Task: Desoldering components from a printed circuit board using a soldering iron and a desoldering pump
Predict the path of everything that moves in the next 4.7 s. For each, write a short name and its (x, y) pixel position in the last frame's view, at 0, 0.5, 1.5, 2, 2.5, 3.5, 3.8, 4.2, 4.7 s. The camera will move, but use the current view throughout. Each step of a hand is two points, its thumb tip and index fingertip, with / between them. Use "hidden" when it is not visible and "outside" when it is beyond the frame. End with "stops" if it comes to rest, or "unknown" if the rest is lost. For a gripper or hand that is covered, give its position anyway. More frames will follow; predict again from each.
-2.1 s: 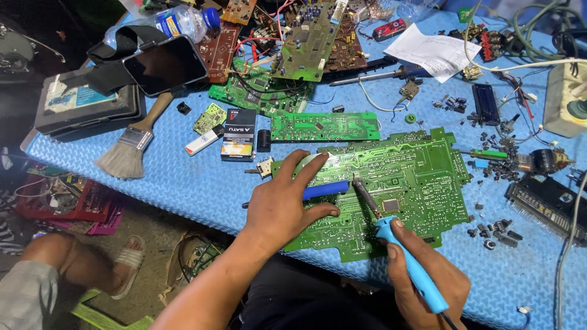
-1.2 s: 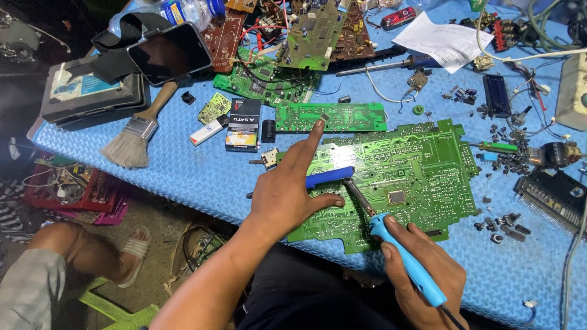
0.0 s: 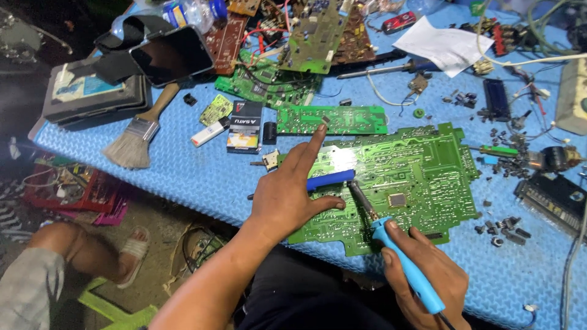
light blue soldering iron: (393, 246) (400, 241) (393, 236) (386, 240) (395, 235) (386, 239) (383, 240) (379, 242) (385, 239)
dark blue desoldering pump: (314, 183) (300, 168) (289, 175) stops
left hand: (345, 206)/(322, 128) (324, 190)/(310, 132) (308, 176)/(297, 146) stops
right hand: (387, 256)/(393, 228) (395, 247)/(401, 219) (388, 242)/(394, 216) (382, 250)/(388, 225) (391, 242)/(394, 218) (381, 247)/(388, 221) (380, 248)/(388, 225) (374, 252)/(381, 230) (380, 247)/(386, 222)

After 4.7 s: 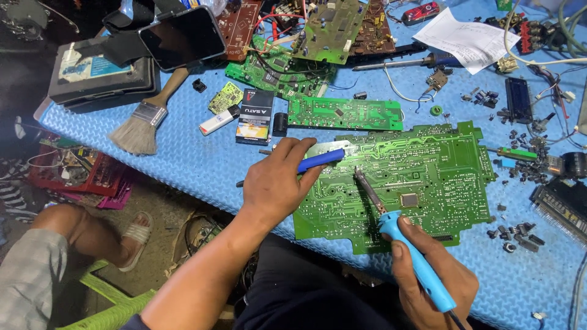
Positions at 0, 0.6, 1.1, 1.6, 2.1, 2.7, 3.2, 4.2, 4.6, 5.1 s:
light blue soldering iron: (402, 239) (392, 243) (398, 239) (389, 247) (391, 248) (390, 243) (393, 245) (382, 248) (391, 242) (382, 247)
right hand: (397, 247)/(404, 221) (386, 249)/(392, 229) (396, 242)/(404, 219) (386, 256)/(393, 230) (389, 257)/(396, 231) (386, 252)/(393, 227) (391, 252)/(396, 230) (376, 253)/(383, 232) (385, 251)/(391, 226) (374, 253)/(380, 233)

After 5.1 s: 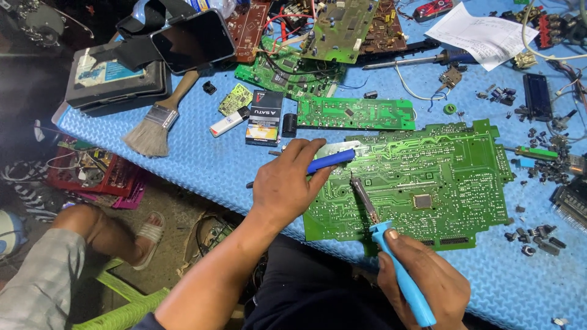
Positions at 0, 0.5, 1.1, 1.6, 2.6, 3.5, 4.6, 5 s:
light blue soldering iron: (391, 250) (401, 248) (396, 245) (392, 244) (387, 248) (420, 249) (383, 246) (382, 245)
right hand: (382, 256)/(389, 236) (395, 254)/(402, 228) (390, 253)/(397, 226) (384, 253)/(390, 230) (379, 253)/(384, 233) (415, 254)/(420, 225) (379, 254)/(385, 228) (377, 254)/(383, 227)

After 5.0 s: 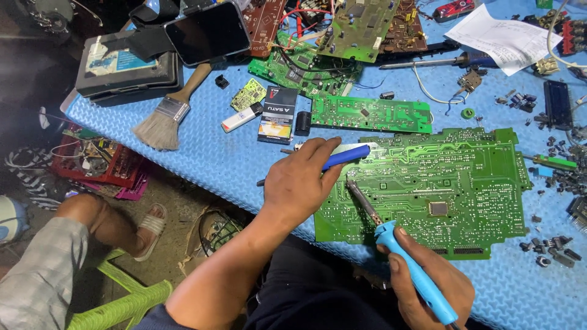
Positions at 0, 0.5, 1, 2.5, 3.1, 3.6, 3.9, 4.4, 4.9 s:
light blue soldering iron: (398, 250) (389, 252) (394, 250) (394, 249) (392, 250) (384, 254) (392, 249) (379, 254) (382, 248)
right hand: (393, 259)/(400, 232) (379, 260)/(388, 240) (388, 258)/(395, 234) (387, 258)/(396, 229) (382, 258)/(389, 239) (376, 257)/(381, 243) (386, 256)/(391, 236) (370, 255)/(373, 247) (373, 253)/(379, 237)

